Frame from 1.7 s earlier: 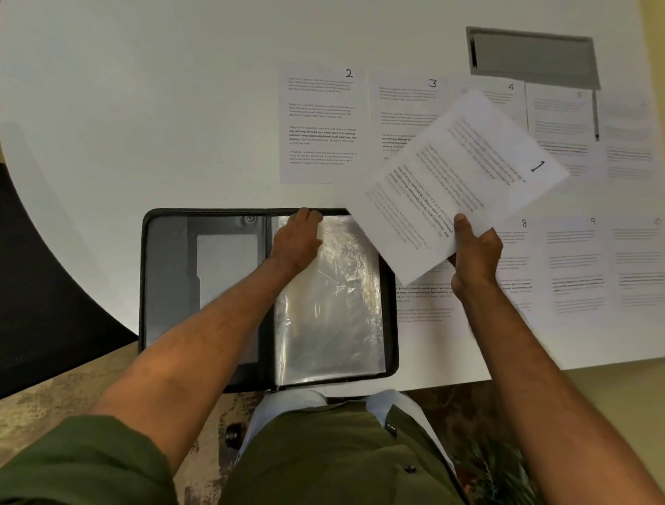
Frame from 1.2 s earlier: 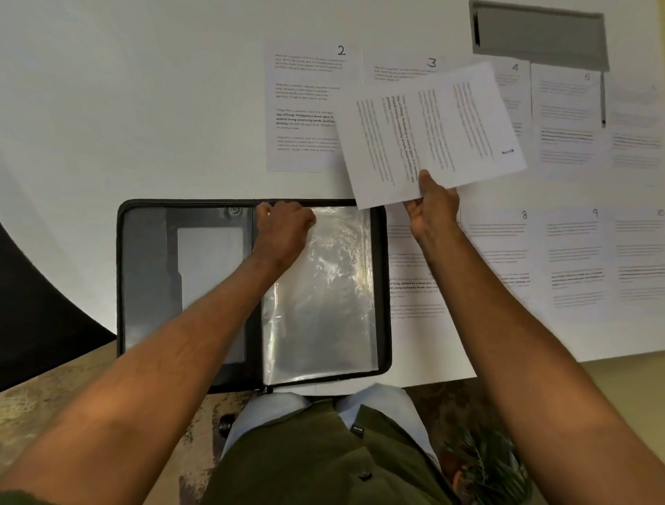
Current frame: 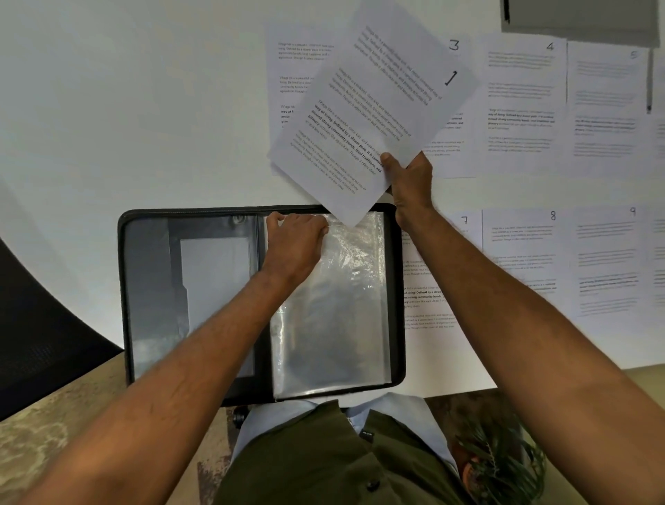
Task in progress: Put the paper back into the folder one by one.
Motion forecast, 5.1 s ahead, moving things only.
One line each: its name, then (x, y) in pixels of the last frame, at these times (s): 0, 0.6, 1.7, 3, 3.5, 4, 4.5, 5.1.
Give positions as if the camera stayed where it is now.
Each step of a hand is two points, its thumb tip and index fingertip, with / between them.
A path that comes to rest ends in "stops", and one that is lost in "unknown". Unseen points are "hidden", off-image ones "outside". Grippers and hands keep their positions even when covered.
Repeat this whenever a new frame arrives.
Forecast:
printed sheet numbered 1: (369, 109) (354, 133) (329, 163) (322, 226) (323, 240) (324, 255) (324, 276) (325, 300)
left hand: (319, 224)/(322, 235) (319, 223)/(321, 231) (283, 209)/(275, 206) (272, 196)/(268, 206) (274, 193)/(273, 198) (273, 193)/(270, 188) (280, 204)/(280, 204) (294, 225)/(287, 218)
right hand: (382, 159)/(393, 142) (379, 170)/(384, 156) (359, 180)/(358, 167) (349, 186)/(346, 178) (348, 197)/(350, 190) (341, 190)/(334, 183) (335, 206)/(322, 196) (332, 234)/(340, 237)

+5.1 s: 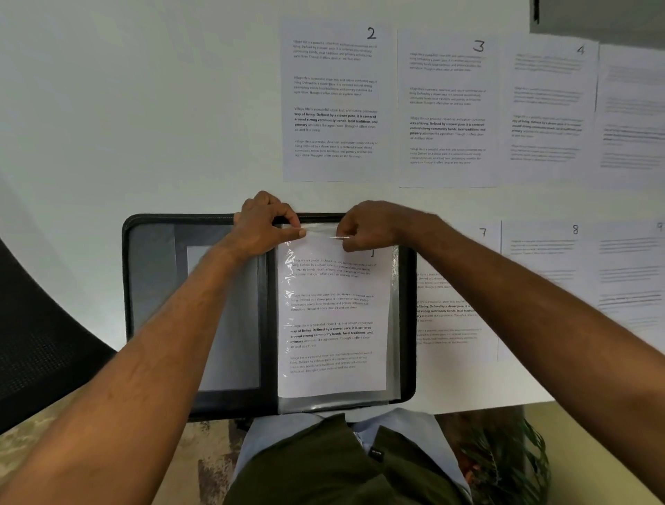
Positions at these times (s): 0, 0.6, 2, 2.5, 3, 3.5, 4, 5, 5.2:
printed sheet numbered 1: (336, 314) (335, 322) (335, 353) (244, 356) (208, 338) (212, 325) stops
black folder with clear plastic sleeves: (270, 315) (270, 315) (287, 365) (284, 361) (277, 329) (279, 316) stops
left hand: (305, 235)/(299, 228) (301, 236)/(299, 227) (355, 369)/(340, 346) (216, 349)/(220, 340) (152, 339)/(153, 354) (157, 333)/(153, 345) (213, 289)/(196, 267) (324, 159)/(290, 134) (331, 163)/(305, 135)
right hand: (346, 246)/(354, 249) (344, 240)/(346, 239) (360, 366)/(348, 366) (271, 387)/(258, 384) (278, 346)/(268, 332) (333, 321)/(329, 294) (359, 279)/(356, 256) (337, 160)/(374, 136) (342, 160)/(373, 134)

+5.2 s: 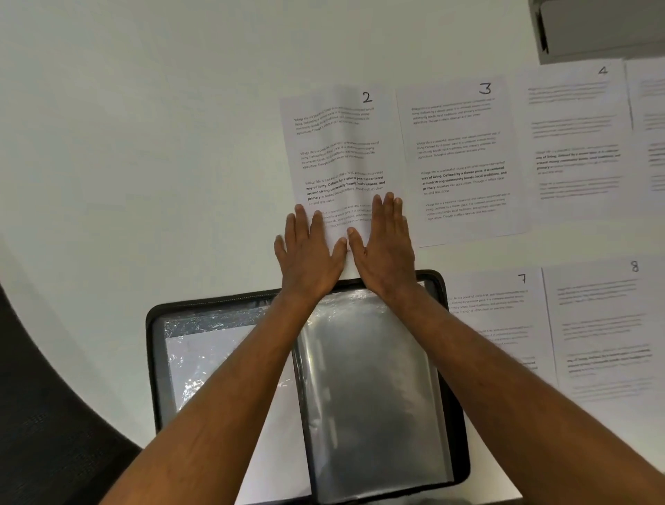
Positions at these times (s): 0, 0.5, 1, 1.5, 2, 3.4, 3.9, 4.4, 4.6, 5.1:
printed sheet numbered 2: (342, 170) (337, 165) (336, 167) (339, 190) (391, 282) (474, 310) (489, 250) (473, 202) (462, 190) (435, 171)
left hand: (342, 236)/(313, 209) (342, 244)/(309, 204) (285, 209)/(304, 210) (301, 251)/(305, 238) (320, 354)/(326, 333) (320, 342)/(331, 325) (343, 318)/(340, 301) (346, 318)/(339, 310) (346, 319)/(339, 318) (344, 316)/(344, 321)
right hand: (353, 230)/(383, 197) (358, 219)/(384, 189) (366, 216)/(385, 187) (410, 228)/(425, 213) (417, 330)/(421, 307) (501, 357)/(510, 336) (499, 287)/(500, 277) (474, 254)/(476, 247) (457, 244)/(463, 232) (429, 227)/(434, 216)

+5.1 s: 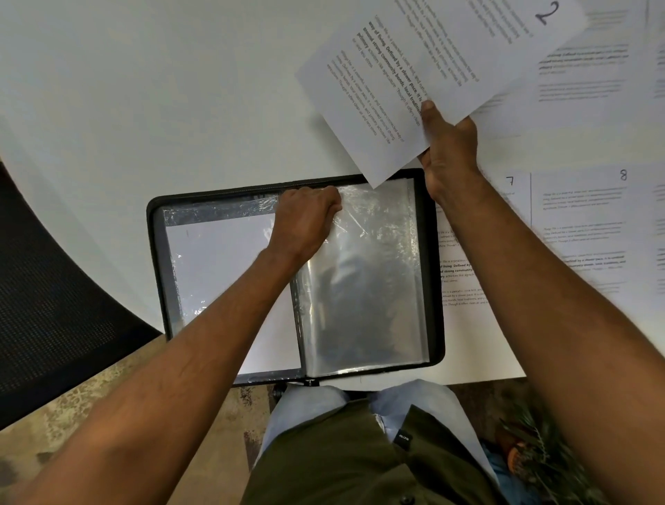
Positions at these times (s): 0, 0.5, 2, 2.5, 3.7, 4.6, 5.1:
printed sheet numbered 2: (431, 57) (365, 87) (366, 111) (369, 108) (345, 174) (348, 208) (349, 229)
left hand: (332, 204)/(332, 210) (329, 198)/(331, 207) (291, 168)/(290, 167) (291, 177)/(290, 184) (294, 178)/(284, 192) (296, 177)/(289, 186) (293, 173)/(291, 178)
right hand: (419, 109)/(425, 101) (380, 126)/(385, 115) (386, 144)/(383, 134) (383, 139)/(386, 126) (368, 143)/(367, 132) (370, 144)/(376, 146) (372, 177)/(376, 174)

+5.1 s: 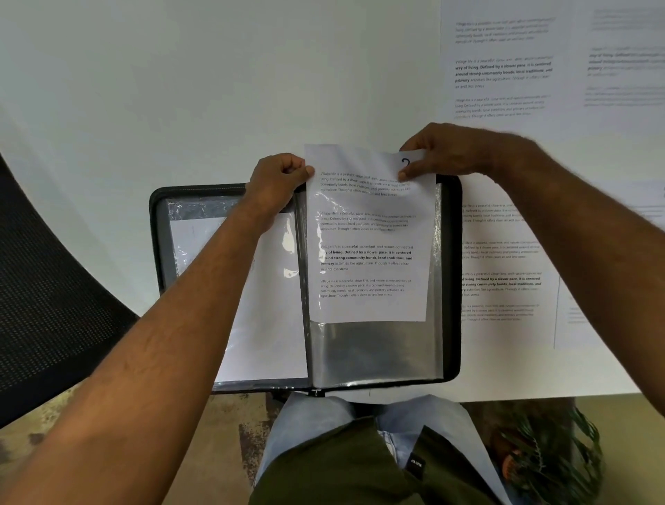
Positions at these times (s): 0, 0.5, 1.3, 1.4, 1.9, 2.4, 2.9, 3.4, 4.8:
printed sheet numbered 2: (370, 235) (370, 247) (372, 272) (372, 281) (363, 301) (374, 289) (372, 281) (310, 297) (232, 287)
black folder with clear plastic sleeves: (306, 286) (306, 286) (306, 286) (306, 286) (306, 286) (306, 286) (305, 283) (297, 306) (307, 290)
left hand: (312, 170)/(310, 176) (313, 177)/(303, 183) (313, 184)/(316, 187) (315, 186)/(319, 188) (323, 197)/(321, 196) (325, 200)/(319, 195) (315, 298)/(310, 268) (267, 316)/(276, 309) (268, 332)/(244, 300)
right hand: (399, 180)/(404, 177) (376, 169)/(374, 167) (377, 196)/(376, 192) (379, 203)/(377, 202) (368, 218)/(374, 223) (388, 208)/(388, 199) (403, 308)/(409, 290) (286, 338)/(285, 346) (359, 326)/(349, 309)

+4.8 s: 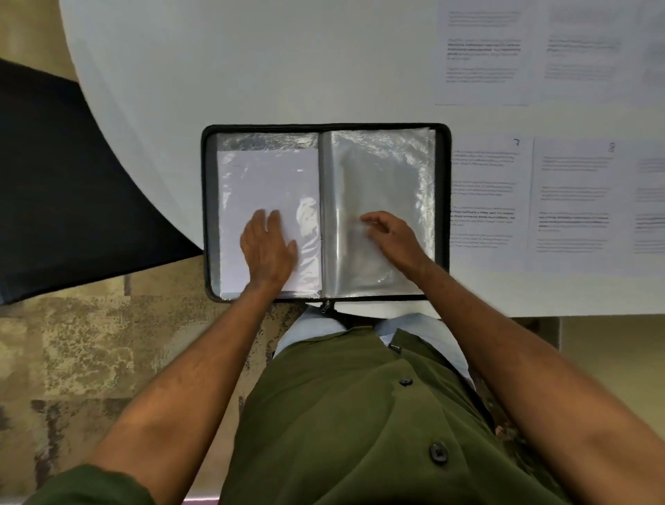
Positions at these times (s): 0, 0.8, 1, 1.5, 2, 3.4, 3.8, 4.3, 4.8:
printed sheet numbered 3: (483, 42) (483, 42) (483, 42) (483, 42) (486, 27) (443, 113) (431, 134) (470, 148) (478, 152)
left hand: (292, 245)/(273, 217) (434, 121)/(424, 93) (453, 95)/(440, 67) (462, 80)/(433, 53) (481, 72)/(457, 55) (383, 153)/(383, 143) (360, 165)/(365, 159) (339, 190)/(345, 160) (362, 167)/(356, 141)
right hand: (368, 230)/(360, 219) (510, 123)/(512, 106) (520, 90)/(534, 70) (478, 73)/(522, 46) (487, 67)/(516, 48) (462, 138)/(463, 133) (444, 165)/(451, 154) (473, 176)/(482, 166) (476, 181)/(490, 171)

